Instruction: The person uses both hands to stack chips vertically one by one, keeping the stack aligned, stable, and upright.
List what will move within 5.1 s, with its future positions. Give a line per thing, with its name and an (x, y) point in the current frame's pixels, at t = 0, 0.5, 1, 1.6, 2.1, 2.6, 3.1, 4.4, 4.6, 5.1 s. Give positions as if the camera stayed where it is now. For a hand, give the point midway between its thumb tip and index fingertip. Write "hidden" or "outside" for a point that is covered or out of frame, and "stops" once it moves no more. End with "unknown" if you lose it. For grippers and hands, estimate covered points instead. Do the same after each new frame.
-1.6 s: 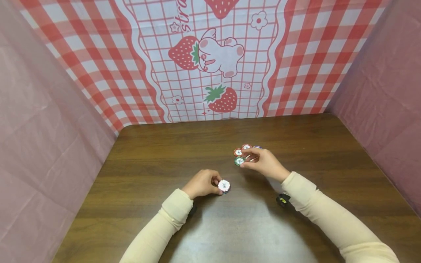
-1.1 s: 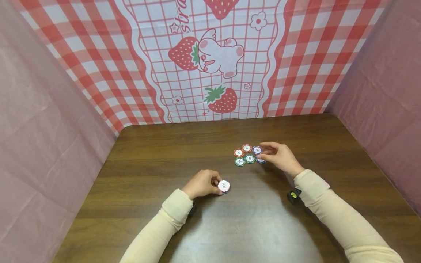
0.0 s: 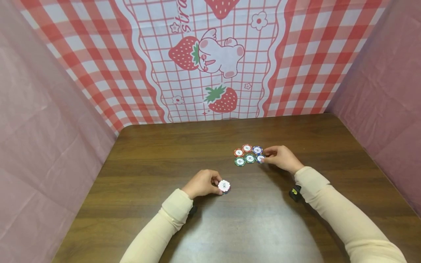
dark blue poker chip: (261, 159) (261, 159) (261, 159) (261, 159) (260, 153) (256, 149) (243, 159) (226, 182) stops
right hand: (266, 156) (264, 158) (264, 159) (265, 160) (264, 154) (259, 150) (247, 160) (230, 183) stops

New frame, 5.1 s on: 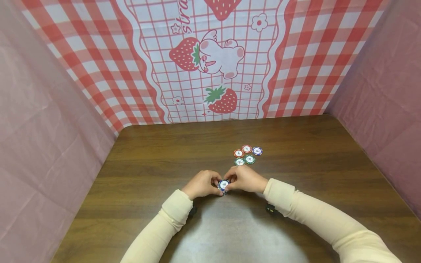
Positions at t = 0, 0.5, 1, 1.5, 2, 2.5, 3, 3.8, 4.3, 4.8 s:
right hand: (228, 185) (228, 186) (229, 183) (241, 163) (256, 149) (264, 144) (265, 145) (262, 149) (260, 151) (260, 153)

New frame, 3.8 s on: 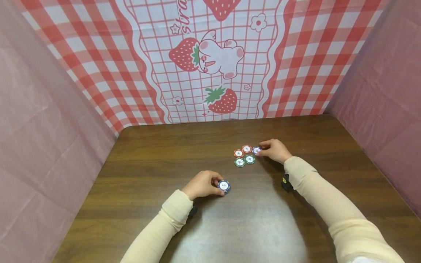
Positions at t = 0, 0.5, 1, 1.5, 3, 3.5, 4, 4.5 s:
purple-blue poker chip: (257, 150) (257, 151) (257, 151) (258, 151) (237, 164) (228, 176) (225, 180) (224, 183)
right hand: (261, 149) (260, 150) (260, 153) (262, 152) (241, 165) (232, 176) (229, 181) (227, 183)

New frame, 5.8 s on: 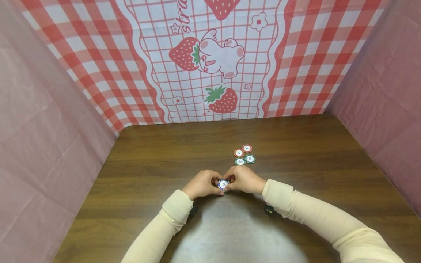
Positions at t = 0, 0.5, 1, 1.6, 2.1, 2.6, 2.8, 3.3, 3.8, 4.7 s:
right hand: (228, 185) (229, 179) (242, 160) (253, 153) (254, 157) (254, 159) (254, 160) (255, 161) (256, 158) (251, 159)

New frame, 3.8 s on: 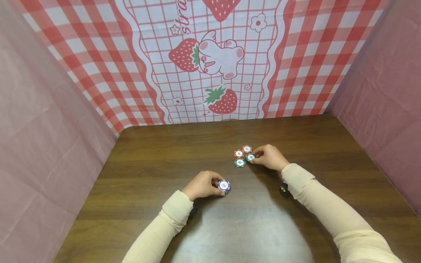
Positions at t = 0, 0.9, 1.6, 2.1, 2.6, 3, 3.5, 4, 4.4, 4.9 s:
green poker chip: (251, 157) (246, 159) (234, 172) (228, 180) (227, 184) stops
right hand: (255, 158) (251, 159) (239, 172) (232, 180) (231, 184) (230, 185) (228, 185) (228, 186) (231, 175) (244, 154)

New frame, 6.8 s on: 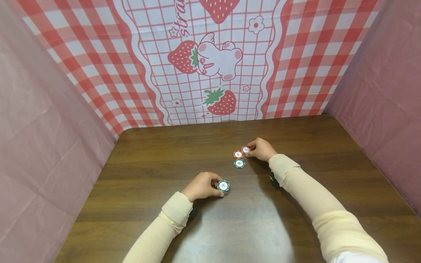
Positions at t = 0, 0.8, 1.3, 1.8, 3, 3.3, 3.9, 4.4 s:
red poker chip: (246, 150) (247, 151) (250, 151) (251, 150) (234, 169) (229, 175) (226, 182) (224, 184)
right hand: (250, 150) (251, 152) (255, 152) (255, 151) (239, 169) (235, 175) (230, 181) (229, 183)

